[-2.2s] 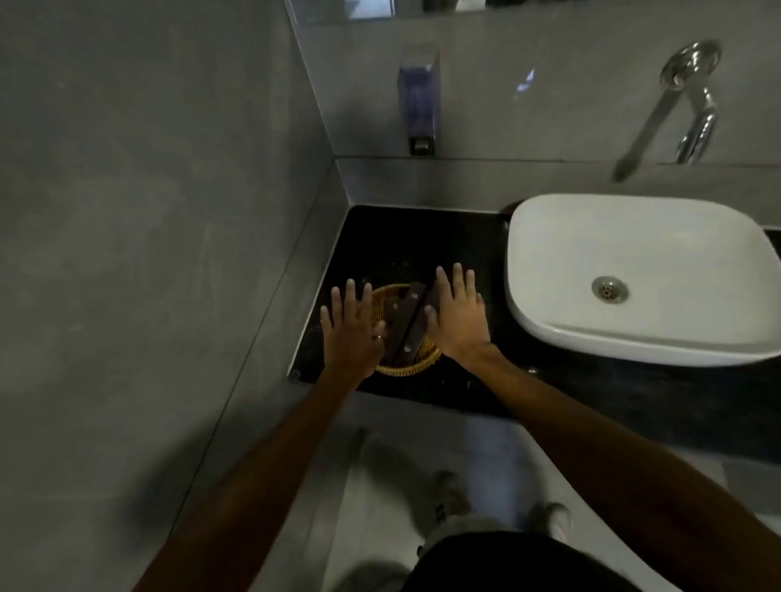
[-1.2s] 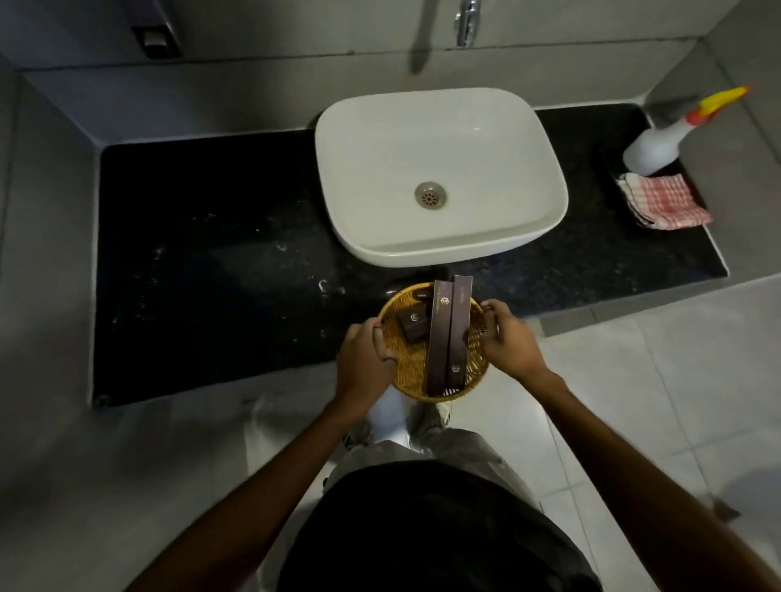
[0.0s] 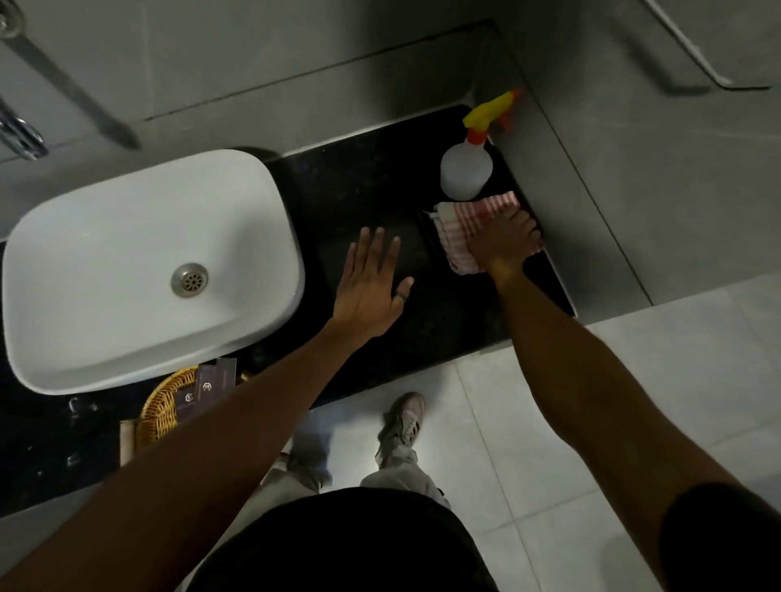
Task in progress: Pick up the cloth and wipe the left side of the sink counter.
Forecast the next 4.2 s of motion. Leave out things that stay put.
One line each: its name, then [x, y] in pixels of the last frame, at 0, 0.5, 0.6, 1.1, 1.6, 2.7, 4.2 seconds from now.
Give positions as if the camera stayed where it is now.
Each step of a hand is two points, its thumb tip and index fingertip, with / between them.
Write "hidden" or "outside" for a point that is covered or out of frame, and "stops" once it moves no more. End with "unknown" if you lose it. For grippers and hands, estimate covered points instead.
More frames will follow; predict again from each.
red and white checked cloth: [481, 231] [367, 251] [289, 264] outside [41, 478] [20, 354] outside
left hand: [406, 281]/[390, 241] [328, 248]/[357, 254] [261, 249]/[308, 255] outside outside [1, 434]/outside outside
right hand: [483, 236]/[518, 218] [355, 248]/[365, 224] [277, 260]/[288, 225] outside [14, 478]/[76, 436] outside/[16, 321] [25, 357]/[46, 322]

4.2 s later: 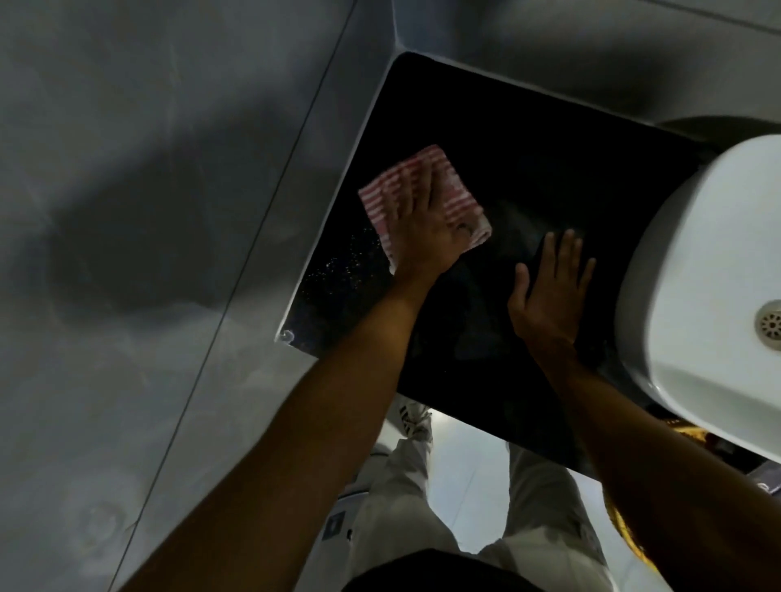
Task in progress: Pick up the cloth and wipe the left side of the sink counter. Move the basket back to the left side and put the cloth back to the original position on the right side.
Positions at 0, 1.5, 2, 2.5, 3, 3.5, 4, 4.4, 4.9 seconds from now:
round wicker basket with brown boxes: [674, 482] [674, 482] [674, 482] [674, 482] [674, 482] [674, 482] [692, 507] [528, 435] [433, 338]
red and white checked cloth: [423, 207] [416, 369] [421, 364] [420, 344] [463, 224] [465, 209] stops
left hand: [466, 227]/[434, 176] [453, 387]/[440, 352] [345, 329]/[354, 319] [457, 344]/[408, 306] [500, 234]/[456, 193] [508, 328]/[473, 276] [650, 494]/[658, 431] [510, 438]/[469, 365] [389, 306]/[366, 262]
right hand: [526, 267]/[559, 238] [515, 270]/[557, 239] [516, 270]/[557, 240] [517, 269]/[557, 240] [518, 273]/[556, 243] [523, 309]/[559, 267] [778, 558]/outside [599, 474]/[605, 468] [504, 327]/[519, 320]

